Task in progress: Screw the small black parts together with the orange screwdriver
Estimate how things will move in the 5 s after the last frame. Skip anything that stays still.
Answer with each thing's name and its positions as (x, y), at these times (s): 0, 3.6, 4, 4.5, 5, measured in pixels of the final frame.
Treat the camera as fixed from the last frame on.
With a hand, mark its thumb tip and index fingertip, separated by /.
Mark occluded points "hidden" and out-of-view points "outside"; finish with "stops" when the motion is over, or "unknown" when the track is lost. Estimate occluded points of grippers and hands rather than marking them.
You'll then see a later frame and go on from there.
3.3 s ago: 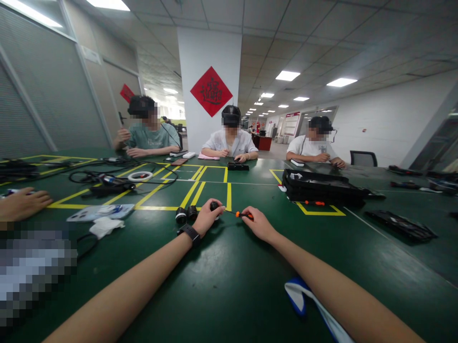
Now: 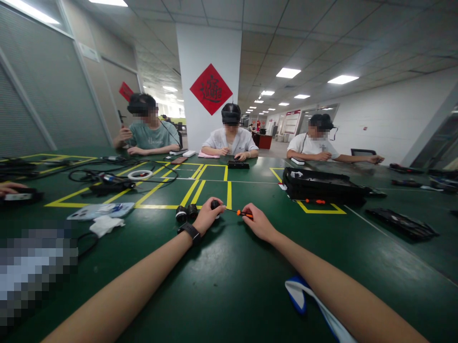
right hand: (245, 217)/(243, 214) (234, 237)/(226, 225) (247, 212)/(242, 207) (246, 213)/(243, 209) (240, 214)/(240, 219)

